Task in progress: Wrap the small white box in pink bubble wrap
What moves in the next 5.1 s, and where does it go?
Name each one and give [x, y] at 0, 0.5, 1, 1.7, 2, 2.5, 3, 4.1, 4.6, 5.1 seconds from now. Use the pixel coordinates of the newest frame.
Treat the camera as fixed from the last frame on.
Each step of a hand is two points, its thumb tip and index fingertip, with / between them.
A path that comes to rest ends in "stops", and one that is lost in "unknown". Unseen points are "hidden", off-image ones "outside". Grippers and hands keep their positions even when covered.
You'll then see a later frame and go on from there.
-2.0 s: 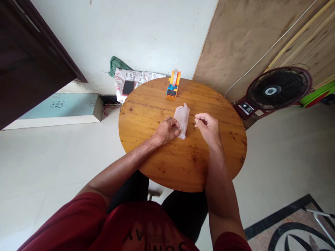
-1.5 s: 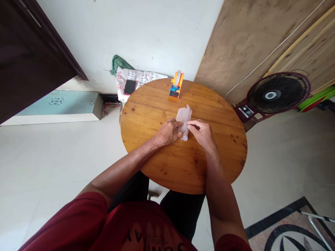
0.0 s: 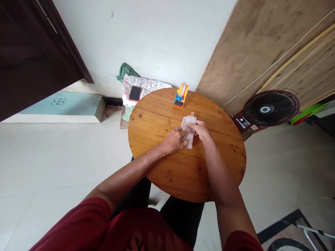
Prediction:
small box in pink bubble wrap: [188, 130] [187, 129] [189, 129] [189, 129] [190, 128] [190, 133] [189, 139] [187, 142] stops
left hand: [186, 142]/[188, 134] [185, 141]/[187, 134] [186, 142]/[188, 135] [185, 141]/[188, 136] [186, 141]/[189, 136] [185, 141]/[183, 132] [184, 141]/[185, 126] [180, 141]/[182, 139] [182, 141]/[184, 140] [182, 145]/[185, 142]
right hand: [186, 124]/[188, 125] [188, 123]/[189, 122] [189, 122]/[189, 121] [188, 123]/[189, 121] [189, 123]/[191, 120] [191, 132]/[194, 132] [188, 139]/[189, 139] [190, 146]/[187, 140] stops

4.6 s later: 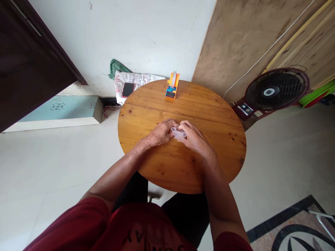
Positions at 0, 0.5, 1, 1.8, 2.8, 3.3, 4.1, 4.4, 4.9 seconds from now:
small box in pink bubble wrap: [178, 133] [178, 135] [178, 129] [176, 127] [175, 131] [174, 128] stops
left hand: [174, 133]/[176, 132] [174, 137]/[177, 133] [179, 133]/[174, 128] [178, 122]/[179, 124] [180, 134]/[183, 125] [178, 129]/[181, 120] stops
right hand: [182, 136]/[177, 133] [182, 136]/[176, 134] [179, 135]/[176, 127] [175, 133]/[177, 123] [179, 129]/[177, 130] [179, 128]/[175, 124] [180, 127]/[174, 122] [180, 128]/[175, 123] [180, 128]/[178, 121]

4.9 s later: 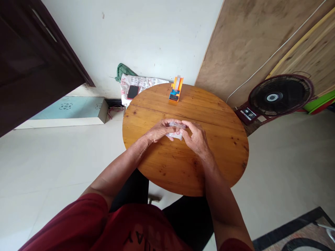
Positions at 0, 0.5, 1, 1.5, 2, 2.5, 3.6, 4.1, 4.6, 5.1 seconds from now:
left hand: [180, 131]/[183, 124] [180, 132]/[182, 125] [181, 132]/[183, 126] [181, 127]/[182, 125] [179, 125]/[180, 123] [179, 130]/[181, 120] [182, 132]/[182, 131] stops
right hand: [183, 130]/[180, 123] [182, 131]/[179, 125] [185, 127]/[181, 131] [183, 128]/[180, 131] [181, 131]/[177, 131] [180, 133]/[181, 122] [181, 136]/[180, 130] [182, 133]/[181, 127] [184, 133]/[178, 131] [187, 130]/[184, 126]

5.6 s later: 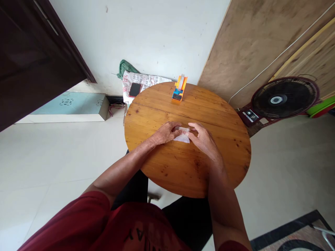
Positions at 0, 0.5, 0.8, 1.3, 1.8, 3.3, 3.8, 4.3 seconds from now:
right hand: [188, 133]/[186, 124] [187, 133]/[184, 128] [186, 133]/[183, 129] [187, 133]/[185, 129] [187, 133]/[184, 129] [187, 135]/[184, 131] stops

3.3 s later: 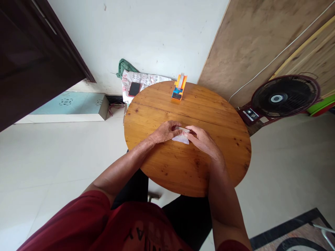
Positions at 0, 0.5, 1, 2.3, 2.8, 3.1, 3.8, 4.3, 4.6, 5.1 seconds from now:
right hand: [186, 134]/[183, 130] [186, 134]/[183, 131] [186, 134]/[183, 131] [187, 128]/[183, 131] [189, 128]/[185, 131] [189, 129]/[184, 132] [188, 132]/[182, 133] stops

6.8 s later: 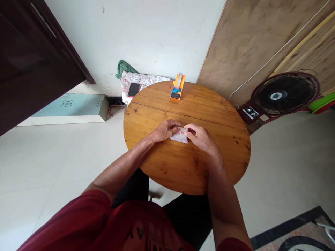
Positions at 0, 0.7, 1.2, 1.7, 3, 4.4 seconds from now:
right hand: [185, 132]/[182, 131] [183, 133]/[182, 129] [185, 135]/[183, 128] [183, 139]/[181, 132] [182, 139]/[185, 138] [183, 133]/[181, 133]

